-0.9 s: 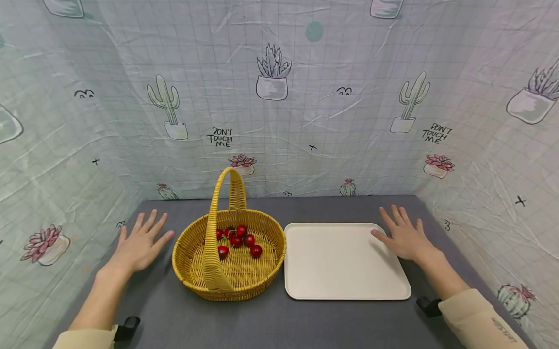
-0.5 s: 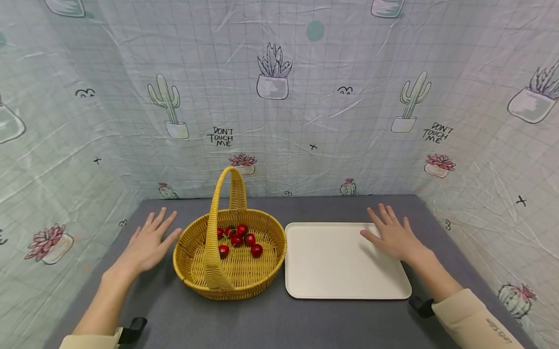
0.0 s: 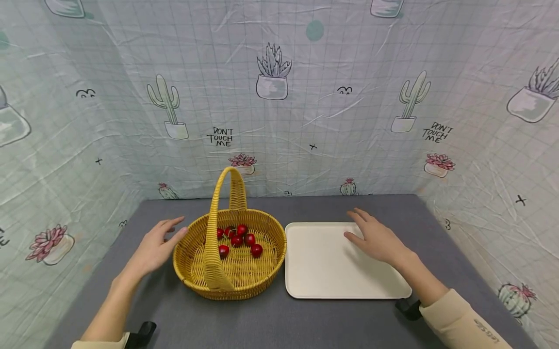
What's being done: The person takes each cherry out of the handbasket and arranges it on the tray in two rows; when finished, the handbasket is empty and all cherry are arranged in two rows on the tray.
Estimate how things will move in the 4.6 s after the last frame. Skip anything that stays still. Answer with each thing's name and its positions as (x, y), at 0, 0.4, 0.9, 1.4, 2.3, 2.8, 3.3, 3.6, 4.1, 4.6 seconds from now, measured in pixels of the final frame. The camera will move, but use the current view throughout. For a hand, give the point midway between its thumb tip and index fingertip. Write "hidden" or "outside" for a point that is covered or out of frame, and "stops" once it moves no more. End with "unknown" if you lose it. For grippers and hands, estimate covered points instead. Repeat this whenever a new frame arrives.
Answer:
left hand: (182, 224) (176, 227) (182, 233) stops
right hand: (345, 224) (331, 228) (314, 229) (287, 226) (249, 243) (251, 250) (251, 252) (250, 252) (246, 248) (253, 241)

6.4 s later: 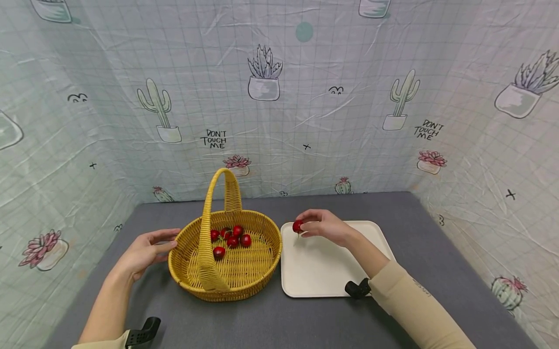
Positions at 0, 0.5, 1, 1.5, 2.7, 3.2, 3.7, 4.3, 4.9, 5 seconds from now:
right hand: (297, 225) (301, 229) (299, 233) (297, 232) (300, 230) (287, 217) (263, 216) (246, 225) (242, 236) (242, 236)

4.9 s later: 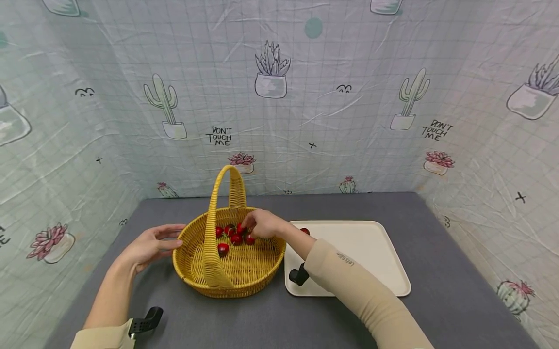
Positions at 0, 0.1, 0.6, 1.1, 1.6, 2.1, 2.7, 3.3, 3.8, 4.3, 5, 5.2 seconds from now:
red cherry: (250, 238) (250, 238) (250, 242) (248, 241) (246, 234) (250, 229) (271, 220) (295, 214) (311, 218) (321, 222) (326, 231) (326, 231)
right hand: (246, 233) (246, 234) (246, 239) (242, 240) (242, 234) (246, 229) (268, 220) (294, 215) (310, 217) (319, 221) (323, 230) (323, 231)

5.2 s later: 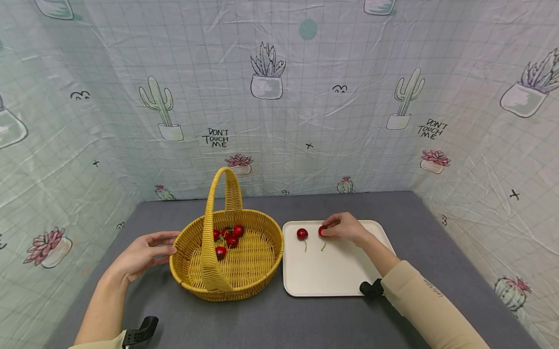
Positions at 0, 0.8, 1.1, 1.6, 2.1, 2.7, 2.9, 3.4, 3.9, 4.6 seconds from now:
right hand: (321, 231) (320, 232) (320, 231) (319, 221) (302, 209) (277, 206) (266, 209) (245, 222) (233, 236) (229, 242)

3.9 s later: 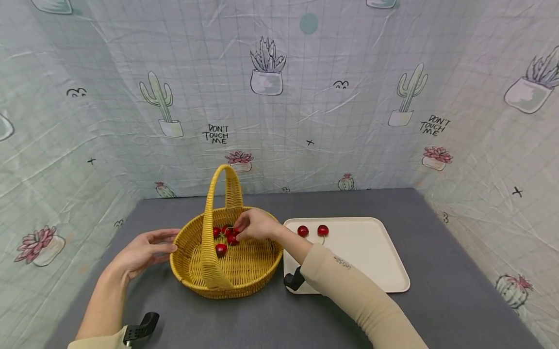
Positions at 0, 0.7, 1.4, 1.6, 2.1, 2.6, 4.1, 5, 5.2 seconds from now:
red cherry: (232, 238) (231, 239) (231, 242) (233, 241) (239, 238) (255, 231) (317, 222) (326, 219) (329, 220)
right hand: (233, 234) (229, 240) (229, 245) (230, 244) (237, 239) (253, 233) (317, 223) (327, 221) (329, 221)

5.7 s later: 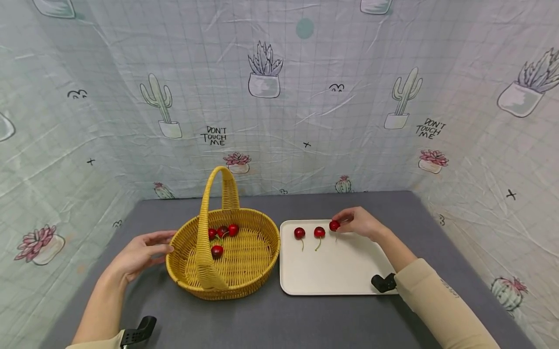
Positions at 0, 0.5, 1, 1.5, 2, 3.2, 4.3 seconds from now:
right hand: (333, 227) (338, 230) (338, 232) (338, 229) (335, 229) (338, 230) (324, 210)

